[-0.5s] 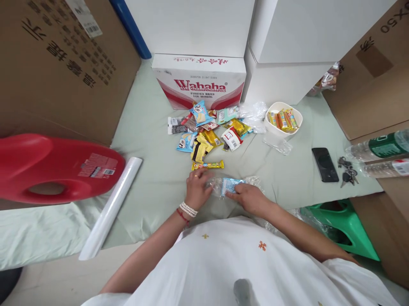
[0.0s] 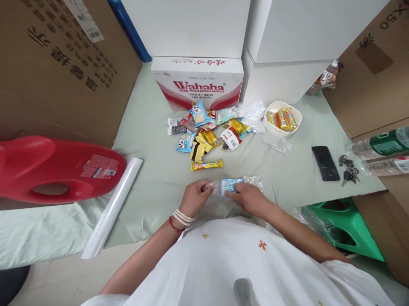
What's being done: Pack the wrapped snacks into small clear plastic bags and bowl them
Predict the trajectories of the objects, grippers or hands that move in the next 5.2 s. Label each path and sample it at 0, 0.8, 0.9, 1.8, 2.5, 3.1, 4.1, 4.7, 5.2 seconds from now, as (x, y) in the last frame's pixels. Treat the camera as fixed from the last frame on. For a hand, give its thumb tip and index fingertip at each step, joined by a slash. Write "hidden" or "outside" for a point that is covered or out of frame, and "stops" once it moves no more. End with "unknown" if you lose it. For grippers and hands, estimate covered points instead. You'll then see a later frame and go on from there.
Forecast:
small blue snack packet: (230, 185) (239, 184) (240, 185) (250, 177) (279, 107) (282, 110) stops
clear plastic bag: (233, 185) (250, 187) (247, 187) (248, 177) (277, 111) (279, 113) stops
clear plastic bag: (277, 143) (277, 143) (277, 143) (277, 143) (277, 143) (275, 144) (222, 172) (236, 173) (229, 178)
left hand: (217, 186)/(211, 193) (235, 185)/(240, 181) (235, 185)/(239, 179) (245, 199)/(249, 178) (214, 197)/(212, 179) (218, 188)/(218, 184) (202, 165)/(204, 170) (221, 177)/(217, 177) (220, 175)/(216, 177)
right hand: (234, 197)/(229, 197) (264, 180)/(259, 180) (255, 183)/(260, 175) (249, 182)/(248, 172) (283, 97)/(282, 108) (282, 146)/(281, 148) (244, 167)/(246, 169) (256, 167)/(258, 169) (244, 166)/(242, 170)

